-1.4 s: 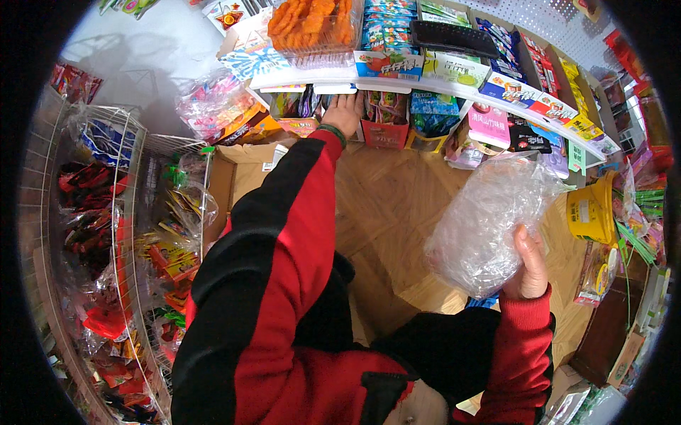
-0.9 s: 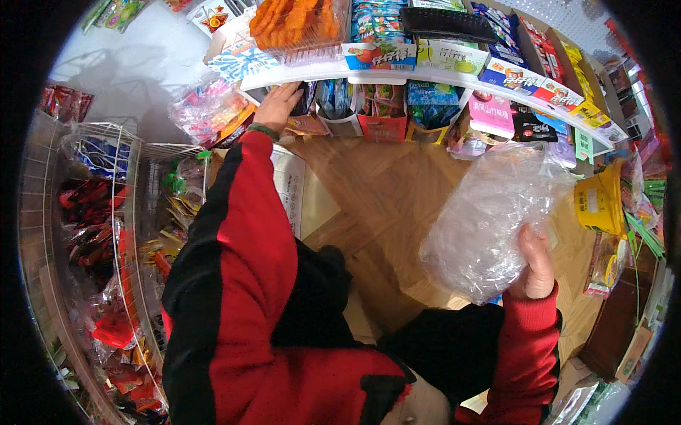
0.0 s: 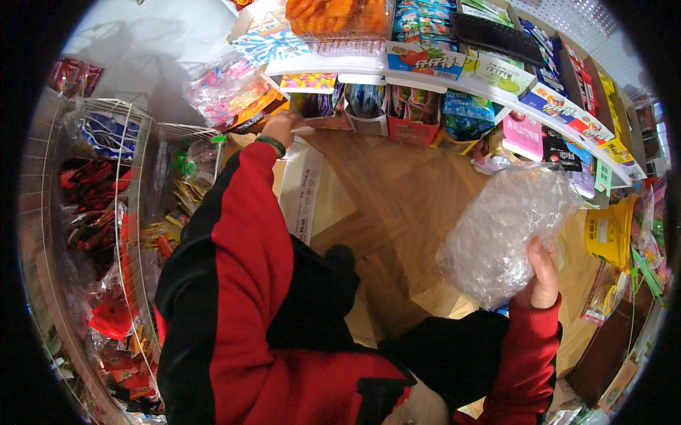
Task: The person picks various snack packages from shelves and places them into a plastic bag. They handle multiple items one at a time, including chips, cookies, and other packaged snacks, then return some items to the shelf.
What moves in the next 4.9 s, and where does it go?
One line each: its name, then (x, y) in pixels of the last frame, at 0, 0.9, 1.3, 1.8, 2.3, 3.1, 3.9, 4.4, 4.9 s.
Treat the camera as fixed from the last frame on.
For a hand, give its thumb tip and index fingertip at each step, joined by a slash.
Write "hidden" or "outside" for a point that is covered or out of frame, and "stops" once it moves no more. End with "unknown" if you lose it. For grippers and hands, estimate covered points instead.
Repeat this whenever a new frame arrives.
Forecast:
crumpled clear plastic bag: (504, 234) (499, 222) (500, 223) (504, 226) (507, 222) (466, 258) (473, 215) (467, 242) (478, 251)
white and purple snack pouch: hidden hidden hidden hidden (302, 82) (336, 56) (502, 117) (502, 103) (449, 62)
white and purple snack pouch: hidden hidden hidden hidden hidden (372, 71) (473, 134) (527, 184) (536, 179)
left hand: (291, 126)/(301, 117) (324, 121)/(339, 92) (314, 117)/(320, 101) (316, 106)/(321, 93) (297, 88)/(297, 87) (332, 100)/(335, 77) (447, 121)/(456, 122) (466, 132)/(470, 115) (422, 91)/(402, 54)
right hand: (539, 242)/(524, 212) (530, 227)/(517, 204) (532, 227)/(519, 205) (537, 230)/(523, 206) (536, 229)/(524, 205) (484, 276)/(497, 207) (486, 231)/(523, 164) (484, 257)/(492, 201) (494, 267)/(513, 206)

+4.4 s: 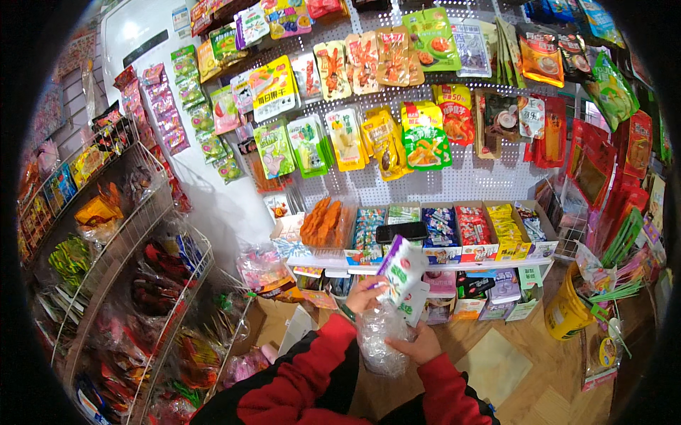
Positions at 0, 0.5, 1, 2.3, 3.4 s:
crumpled clear plastic bag: (383, 339) (385, 338) (416, 339) (426, 353) (407, 353)
white and purple snack pouch: (401, 268) (368, 255) (409, 290) (402, 297) hidden
white and purple snack pouch: (412, 301) (411, 295) (429, 286) (417, 282) hidden
left hand: (382, 288)/(385, 280) (355, 271)/(347, 255) (390, 310)/(397, 292) (390, 304)/(400, 294) (313, 289)/(308, 288)
right hand: (390, 341)/(399, 319) (394, 343)/(406, 314) (429, 324)/(412, 319) (429, 327)/(407, 321) (417, 337)/(408, 325)

